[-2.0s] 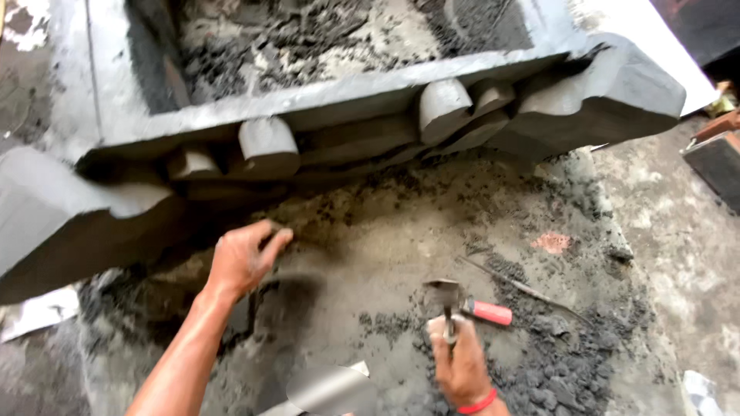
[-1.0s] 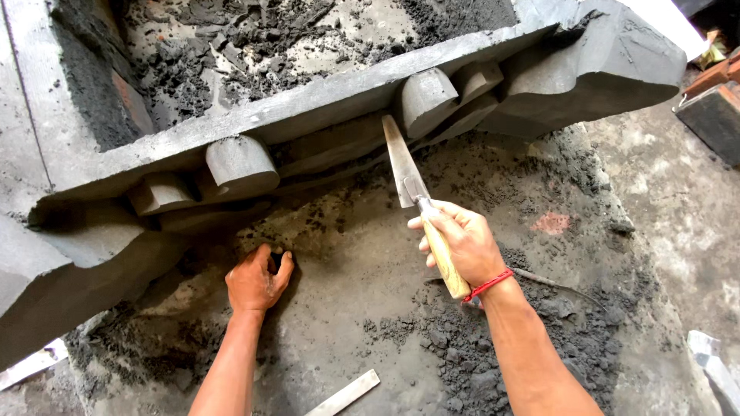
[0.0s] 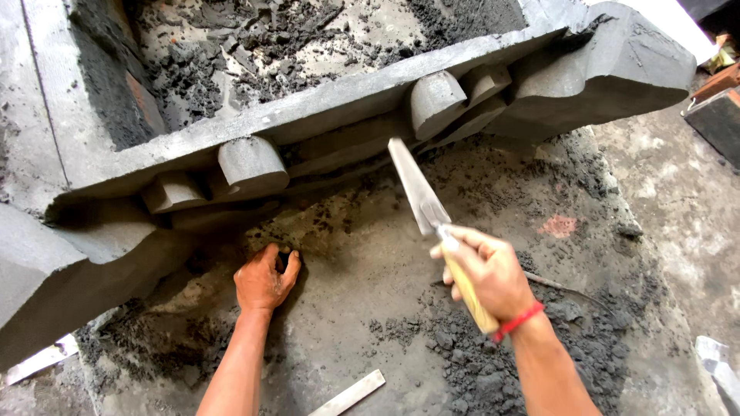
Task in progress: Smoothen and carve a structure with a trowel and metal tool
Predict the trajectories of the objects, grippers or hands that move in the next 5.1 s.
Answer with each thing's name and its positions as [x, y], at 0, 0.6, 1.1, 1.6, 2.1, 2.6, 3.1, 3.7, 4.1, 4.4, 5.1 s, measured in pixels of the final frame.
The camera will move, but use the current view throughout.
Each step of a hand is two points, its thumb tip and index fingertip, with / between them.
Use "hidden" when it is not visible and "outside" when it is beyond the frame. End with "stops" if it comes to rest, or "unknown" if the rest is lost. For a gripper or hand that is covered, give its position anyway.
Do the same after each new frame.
large trowel with wooden handle: [445, 235] [428, 202] [415, 206] [400, 233] [411, 210] [388, 220] [414, 222] [406, 211] [387, 214] [379, 219] [354, 229]
right hand: [447, 244]/[435, 229] [432, 211]/[424, 201] [418, 215]/[410, 203] [404, 243]/[395, 228] [415, 219]/[408, 208] [392, 228]/[384, 215] [418, 236]/[409, 223] [409, 221]/[402, 210] [390, 226]/[384, 213] [381, 228]/[375, 216] [356, 238]/[350, 227]

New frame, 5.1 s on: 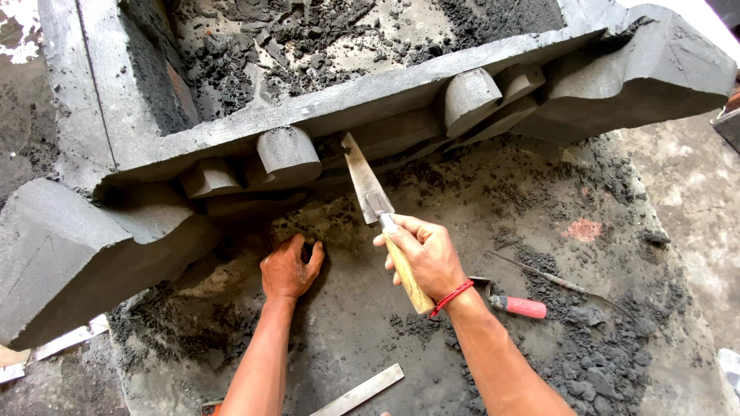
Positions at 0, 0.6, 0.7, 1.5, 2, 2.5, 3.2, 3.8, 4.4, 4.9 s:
large trowel with wooden handle: [386, 221] [368, 230] [368, 228] [408, 225] [376, 224] [375, 228] [372, 226] [437, 205] [469, 221] [459, 315]
right hand: [388, 230]/[381, 219] [369, 235]/[361, 224] [369, 236]/[361, 224] [412, 234]/[402, 221] [380, 234]/[372, 223] [379, 239]/[372, 224] [377, 236]/[369, 223] [446, 213]/[434, 204] [477, 228]/[464, 216] [472, 343]/[466, 327]

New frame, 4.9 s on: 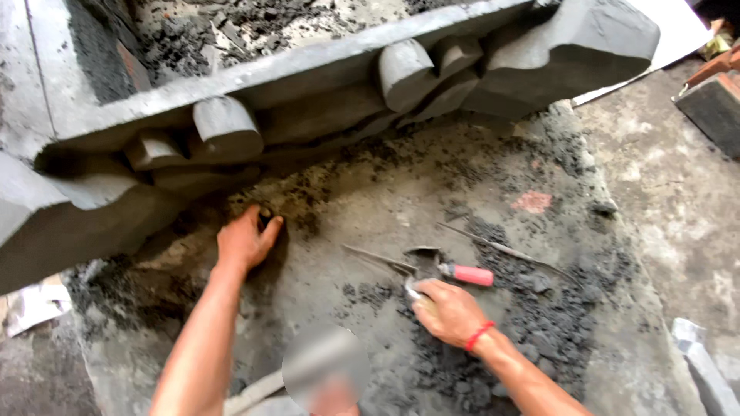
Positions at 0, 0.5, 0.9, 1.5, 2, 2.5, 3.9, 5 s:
large trowel with wooden handle: [408, 281] [407, 305] stops
small trowel with red handle: [450, 269] [449, 270] [418, 268] [348, 176] [317, 145] [309, 147] [312, 145] [317, 143]
left hand: [278, 219]/[260, 224] [347, 276]/[339, 274] [368, 260]/[362, 259] [295, 239]/[279, 247] [295, 237]/[280, 238] [293, 236]/[281, 238] [291, 238]/[277, 241] [291, 239]/[275, 242]
right hand: [416, 305]/[411, 291] [453, 279]/[451, 265] [419, 290]/[432, 282] [355, 197]/[349, 176] [323, 158]/[319, 147] [315, 159]/[312, 149] [325, 163]/[321, 150] [331, 156]/[340, 148]

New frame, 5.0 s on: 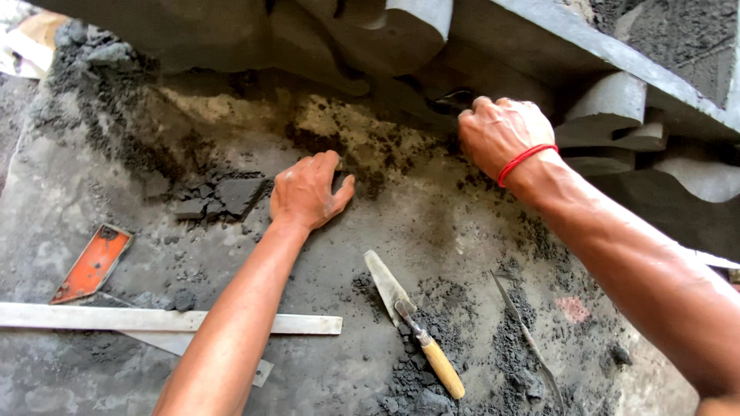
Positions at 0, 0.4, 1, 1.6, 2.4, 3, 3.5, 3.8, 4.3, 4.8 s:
small trowel with red handle: [467, 106] [449, 101] [443, 105] [509, 95] [507, 117] [528, 125] [523, 125] [524, 124] [521, 124] [514, 123]
right hand: [468, 131]/[478, 129] [471, 123]/[481, 134] [467, 125]/[476, 136] [503, 129]/[521, 132] [493, 146]/[497, 133] [516, 153]/[519, 143] [510, 155]/[515, 141] [514, 151]/[521, 144] stops

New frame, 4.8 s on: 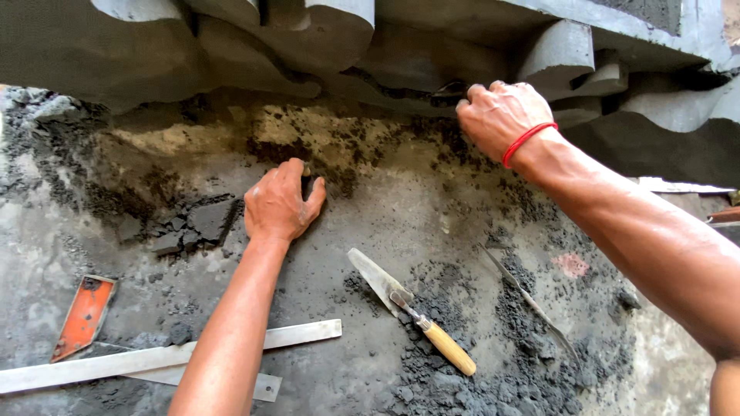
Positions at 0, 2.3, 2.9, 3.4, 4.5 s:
small trowel with red handle: [464, 95] hidden [480, 255] stops
thin double-ended metal carving tool: [530, 302] hidden [479, 234] [431, 188] [418, 179]
right hand: [473, 118]/[477, 117] [532, 273]/[527, 268] [473, 262]/[479, 240] [423, 185]/[426, 174] [414, 168]/[417, 157]

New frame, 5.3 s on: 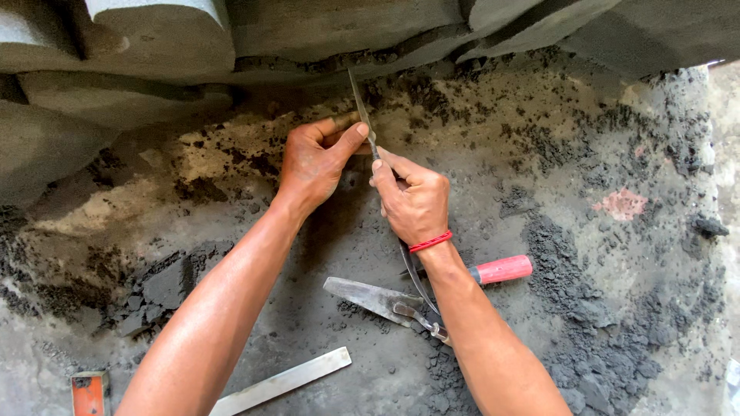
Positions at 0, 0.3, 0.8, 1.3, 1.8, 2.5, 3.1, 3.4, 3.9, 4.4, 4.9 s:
thin double-ended metal carving tool: [385, 176] [385, 174] [389, 197] [399, 180] [397, 175] [394, 172] [389, 174] [451, 150] [403, 2] [412, 4] [414, 2]
left hand: [366, 130]/[366, 121] [369, 127]/[366, 119] [372, 116]/[370, 119] [386, 131]/[386, 119] [385, 126]/[383, 116] [379, 122]/[375, 111] [371, 120]/[373, 118] [365, 142]/[371, 135] [362, 151]/[371, 144] [365, 152]/[357, 165] [363, 152]/[366, 157]
right hand: [381, 164]/[377, 149] [384, 161]/[377, 148] [391, 194]/[379, 197] [395, 175]/[398, 156] [391, 168]/[395, 150] [385, 162]/[388, 142] [375, 165]/[379, 150] [459, 164]/[442, 158] outside outside outside/[459, 3]

